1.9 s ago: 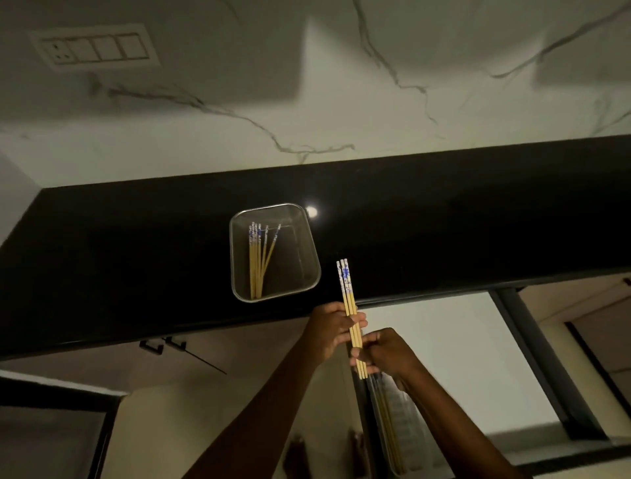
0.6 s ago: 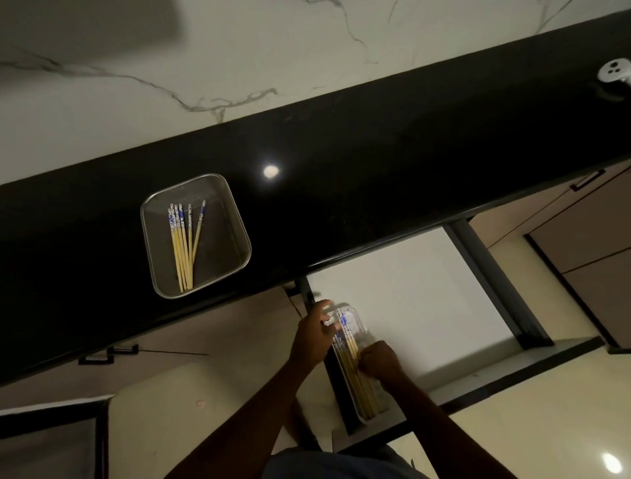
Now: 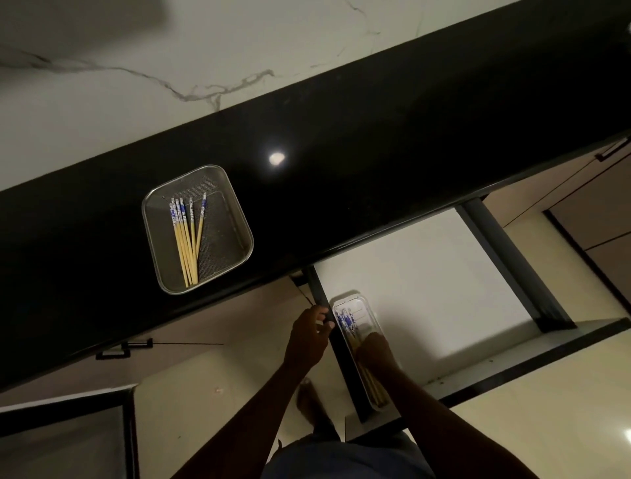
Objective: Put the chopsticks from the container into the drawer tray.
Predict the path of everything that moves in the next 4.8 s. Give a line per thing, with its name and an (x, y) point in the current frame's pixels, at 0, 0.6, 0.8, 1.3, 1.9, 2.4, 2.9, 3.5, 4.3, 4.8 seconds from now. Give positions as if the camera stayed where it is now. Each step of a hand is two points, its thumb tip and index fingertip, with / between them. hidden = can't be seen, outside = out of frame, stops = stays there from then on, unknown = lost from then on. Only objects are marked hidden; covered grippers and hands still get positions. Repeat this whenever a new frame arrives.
left hand: (332, 321)/(327, 311) (335, 324)/(331, 321) (345, 332)/(345, 326) (353, 335)/(352, 314) (360, 328)/(348, 314) (357, 331)/(349, 315) (339, 318)/(339, 299) (199, 267)/(196, 255) (156, 267)/(159, 258) (151, 257)/(157, 253)
right hand: (362, 353)/(366, 349) (362, 350)/(365, 336) (361, 348)/(369, 328) (360, 353)/(363, 338) (357, 352)/(360, 340) (359, 357)/(362, 344) (350, 343)/(355, 333) (212, 255)/(214, 255) (183, 253)/(181, 256) (182, 249)/(184, 256)

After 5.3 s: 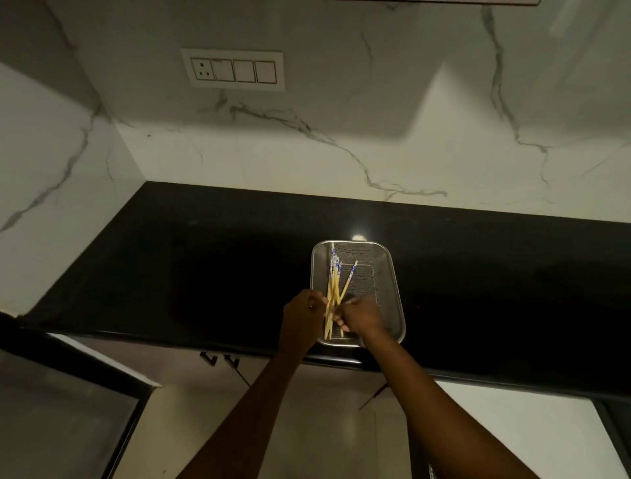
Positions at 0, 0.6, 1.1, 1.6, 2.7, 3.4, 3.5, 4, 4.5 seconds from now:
bunch of wooden chopsticks with blue-white tops: (330, 291) (309, 298) (310, 303) (332, 305) (320, 309) (317, 309) (322, 309) (367, 330) (420, 374)
left hand: (320, 301)/(321, 299) (312, 294)/(317, 296) (310, 301)/(317, 302) (333, 307)/(340, 303) (320, 304)/(325, 304) (318, 305)/(322, 305) (322, 305)/(325, 306) (370, 327)/(368, 327) (431, 373)/(425, 367)
right hand: (340, 311)/(339, 317) (341, 303)/(342, 310) (337, 318)/(340, 317) (339, 330)/(337, 332) (346, 301)/(345, 314) (348, 294)/(346, 296) (347, 290)/(346, 295) (375, 333)/(373, 341) (427, 383)/(425, 387)

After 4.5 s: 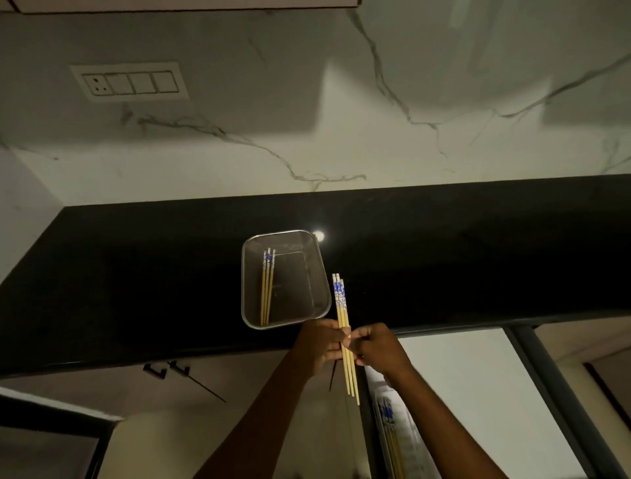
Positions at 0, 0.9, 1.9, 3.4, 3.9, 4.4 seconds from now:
bunch of wooden chopsticks with blue-white tops: (346, 337) (412, 376) (404, 436) (398, 452) stops
left hand: (349, 331)/(345, 328) (421, 380)/(415, 372) (390, 410)/(392, 415) (402, 443)/(405, 433) stops
right hand: (346, 341)/(346, 345) (414, 377)/(411, 377) (420, 456)/(412, 452) (405, 457)/(408, 449) (403, 464)/(405, 453) (400, 458)/(405, 444)

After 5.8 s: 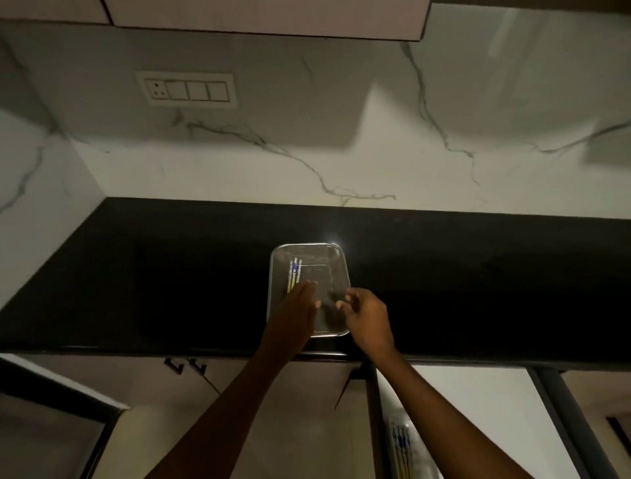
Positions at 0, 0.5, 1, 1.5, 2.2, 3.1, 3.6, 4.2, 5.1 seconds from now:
bunch of wooden chopsticks with blue-white tops: (293, 286) (293, 286) (292, 297) (285, 297) (264, 306) (281, 304) (272, 302) (271, 308) (353, 364)
left hand: (316, 304)/(313, 286) (268, 294)/(269, 286) (269, 298)/(270, 293) (285, 289)/(286, 289) (261, 298)/(265, 300) (280, 297)/(283, 299) (270, 295)/(273, 296) (270, 302)/(270, 296) (362, 362)/(358, 354)
right hand: (338, 304)/(340, 293) (294, 306)/(296, 309) (293, 308)/(294, 311) (286, 314)/(286, 308) (286, 311)/(289, 312) (289, 323)/(286, 324) (286, 303)/(290, 310) (292, 305)/(293, 305) (361, 343)/(365, 323)

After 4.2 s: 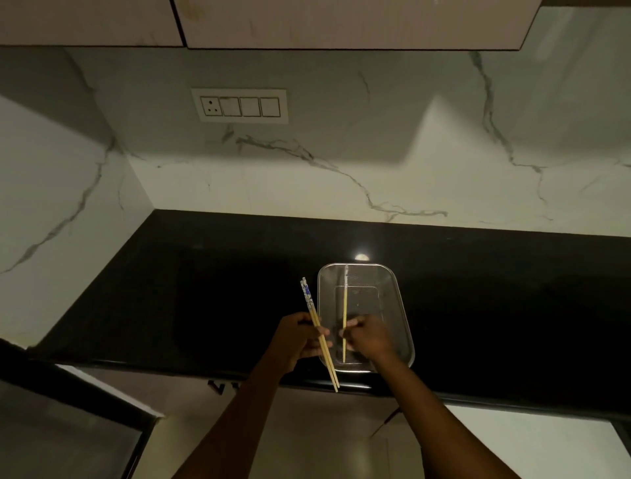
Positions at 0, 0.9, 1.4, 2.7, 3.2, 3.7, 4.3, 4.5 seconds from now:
bunch of wooden chopsticks with blue-white tops: (320, 335) (421, 411) outside outside outside outside stops
left hand: (323, 331)/(322, 323) (431, 408)/(423, 397) outside outside outside outside outside outside
right hand: (345, 334)/(346, 334) (429, 386)/(432, 362) (471, 433)/(471, 404) outside unknown

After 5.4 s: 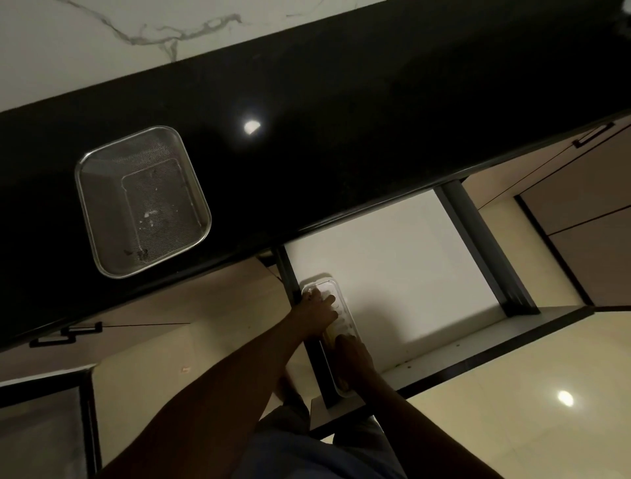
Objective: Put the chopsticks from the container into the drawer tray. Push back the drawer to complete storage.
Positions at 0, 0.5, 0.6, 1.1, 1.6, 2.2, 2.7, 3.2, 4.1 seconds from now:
bunch of wooden chopsticks with blue-white tops: (328, 339) (331, 336) (330, 337) (332, 342) (330, 351) (307, 390) stops
white-lined drawer with dark frame: (397, 290) (397, 290) (397, 290) (397, 290) (397, 290) (397, 290) (393, 292) (391, 277) (367, 227)
left hand: (316, 321)/(330, 309) (318, 317)/(327, 308) (316, 319)/(326, 308) (319, 320)/(325, 310) (321, 334)/(331, 316) (343, 358)/(350, 369) (341, 377)/(350, 387) (327, 358)/(337, 368) (281, 287)/(283, 282)
right hand: (334, 349)/(338, 352) (334, 347)/(338, 351) (334, 347)/(336, 351) (330, 360)/(331, 346) (331, 357)/(330, 342) (398, 362)/(392, 364) unknown

